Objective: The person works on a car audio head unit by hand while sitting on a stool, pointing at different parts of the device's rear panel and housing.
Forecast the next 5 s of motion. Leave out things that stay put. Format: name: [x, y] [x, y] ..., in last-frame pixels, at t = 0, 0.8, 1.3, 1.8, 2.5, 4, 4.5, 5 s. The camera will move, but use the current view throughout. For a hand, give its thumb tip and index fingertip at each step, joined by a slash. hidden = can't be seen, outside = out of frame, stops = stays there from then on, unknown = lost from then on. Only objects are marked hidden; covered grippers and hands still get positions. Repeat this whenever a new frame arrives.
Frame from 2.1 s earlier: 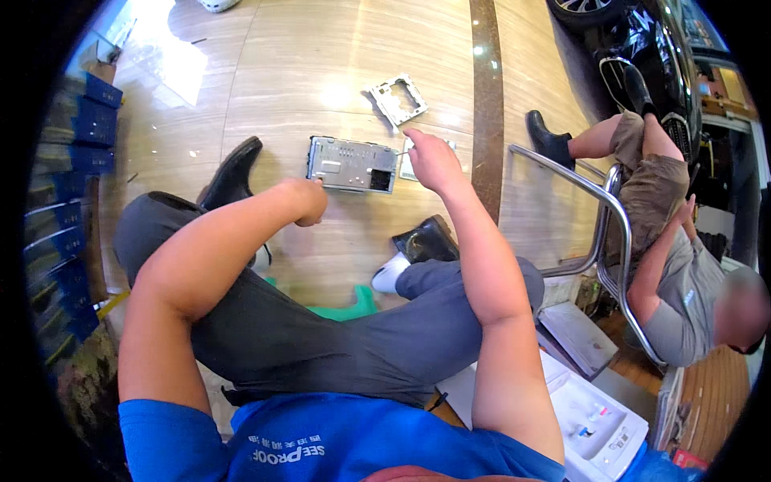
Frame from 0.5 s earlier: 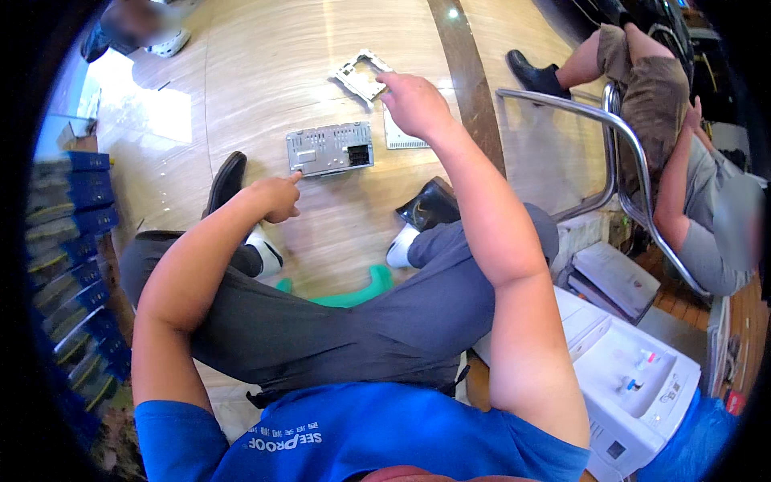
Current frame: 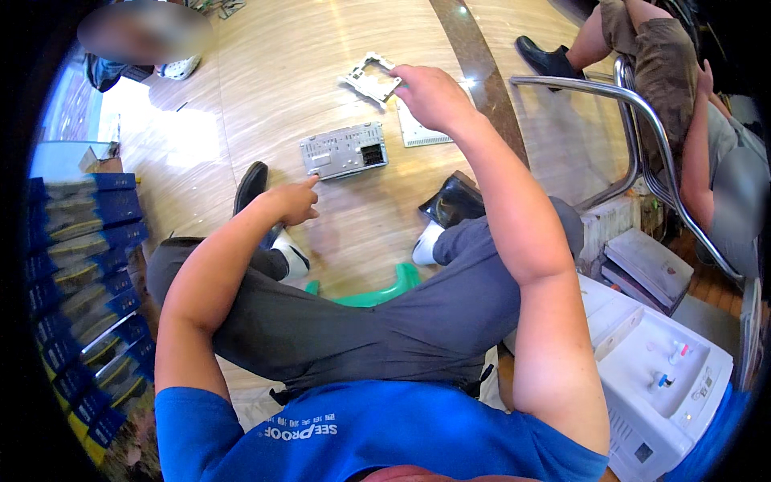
small green-handled screwdriver: [396, 87] [395, 94] [364, 104] [359, 121] [445, 140] [373, 35] [387, 80] [319, 102]
left hand: [315, 216]/[310, 206] [316, 222]/[311, 207] [346, 133]/[345, 109] [346, 127]/[338, 128] [326, 109]/[322, 95] [321, 98]/[324, 72] [371, 71]/[381, 90] [310, 96]/[322, 108]
right hand: [399, 90]/[395, 75] [399, 96]/[390, 80] [360, 111]/[345, 94] [361, 131]/[353, 123] [443, 144]/[448, 143] [366, 43]/[370, 44] [382, 97]/[391, 89] [324, 119]/[328, 106]

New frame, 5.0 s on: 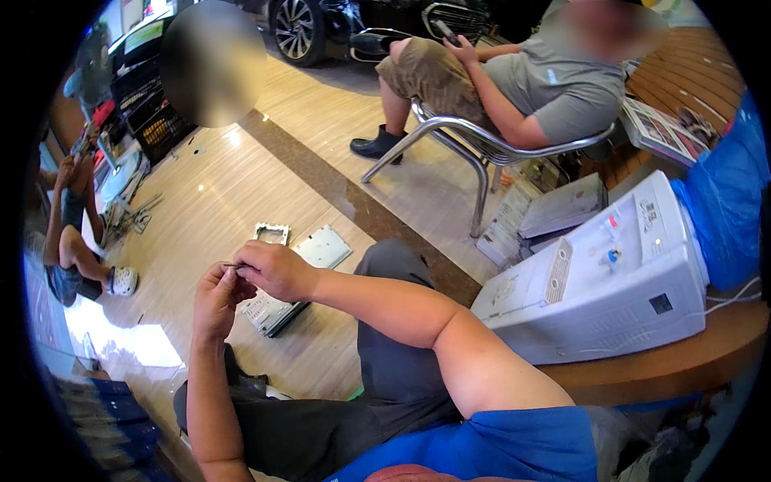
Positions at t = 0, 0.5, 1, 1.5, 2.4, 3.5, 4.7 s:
small green-handled screwdriver: [236, 266] [235, 258] [228, 252] [231, 266] [250, 279] [273, 277] [269, 268]
left hand: [230, 265]/[240, 270] [228, 261]/[237, 266] [222, 255]/[234, 255] [226, 270]/[237, 272] [246, 282]/[255, 288] [271, 280]/[278, 287] [268, 270]/[276, 278]
right hand: [242, 274]/[241, 266] [240, 266]/[241, 259] [234, 263]/[239, 256] [235, 274]/[239, 268] [252, 283]/[252, 279] [275, 281]/[272, 277] [270, 271]/[269, 268]

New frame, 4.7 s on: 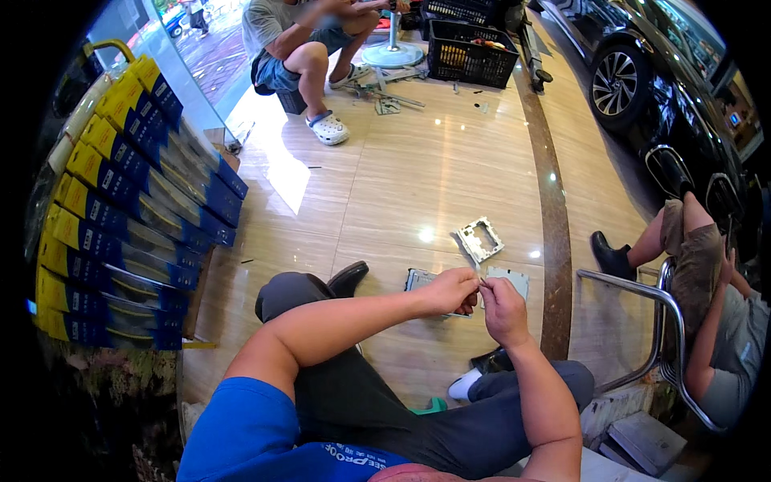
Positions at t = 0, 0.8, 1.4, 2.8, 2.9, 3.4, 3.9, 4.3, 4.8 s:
small green-handled screwdriver: [483, 283] [490, 282] [443, 280] hidden hidden hidden hidden hidden hidden
left hand: [478, 281]/[476, 293] [479, 282]/[473, 291] [457, 199]/[455, 198] [462, 212]/[461, 199] [454, 214]/[454, 201] [452, 224]/[452, 207] [454, 229]/[452, 213] [453, 233]/[451, 216] [447, 235]/[451, 216]
right hand: [483, 289]/[486, 285] [486, 288]/[489, 285] [442, 287]/[445, 286] [428, 299]/[428, 299] [420, 300]/[422, 298] [421, 297]/[422, 297] [414, 299]/[426, 297] [415, 301]/[426, 295] [414, 295]/[419, 291]

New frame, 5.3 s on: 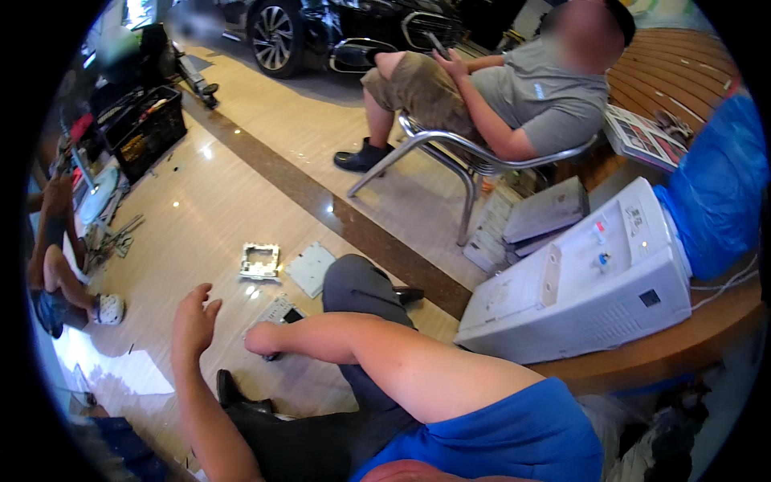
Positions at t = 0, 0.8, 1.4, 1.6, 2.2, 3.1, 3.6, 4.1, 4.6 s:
left hand: [217, 303]/[207, 289] [232, 296]/[220, 283] stops

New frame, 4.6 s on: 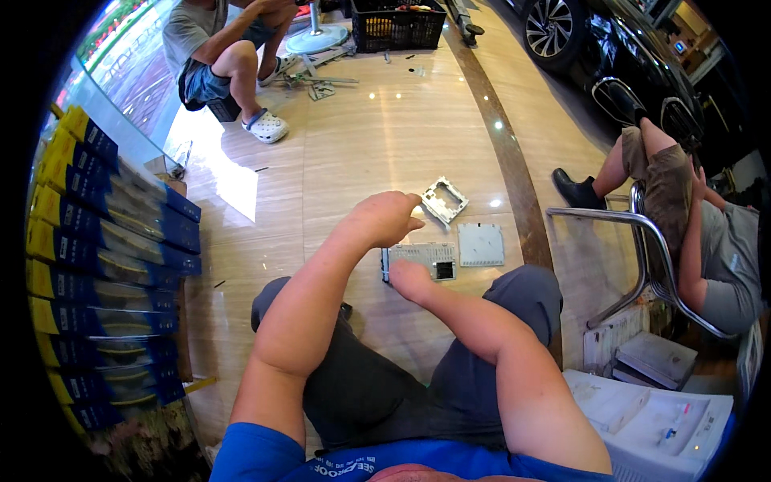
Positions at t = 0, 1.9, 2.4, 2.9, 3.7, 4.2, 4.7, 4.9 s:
small green-handled screwdriver: hidden hidden hidden [423, 267] [430, 252] [419, 246] [425, 259] [427, 262]
right hand: [395, 275]/[398, 277] [435, 276]/[427, 272] [450, 289]/[449, 289] [444, 285]/[440, 280] [444, 262]/[442, 251] [428, 259]/[427, 253] [435, 281]/[430, 275] [442, 277]/[438, 270]

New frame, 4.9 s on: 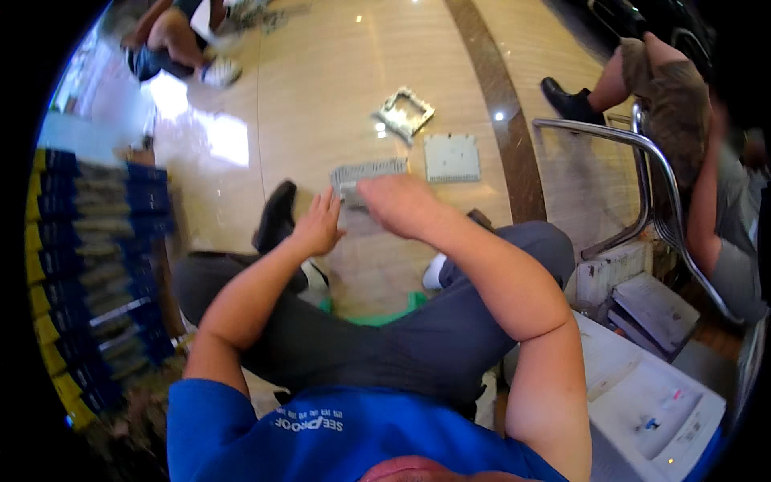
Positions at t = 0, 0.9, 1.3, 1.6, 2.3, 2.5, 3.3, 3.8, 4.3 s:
left hand: [341, 233]/[335, 197] [341, 250]/[344, 224] [337, 251]/[345, 224] [346, 252]/[345, 224] [342, 248]/[347, 227] [347, 251]/[346, 229] stops
right hand: [375, 204]/[371, 197] [362, 202]/[359, 196] [363, 203]/[357, 197] [365, 203]/[359, 199] [364, 205]/[359, 200] [362, 204]/[358, 199] [361, 199]/[364, 196] stops

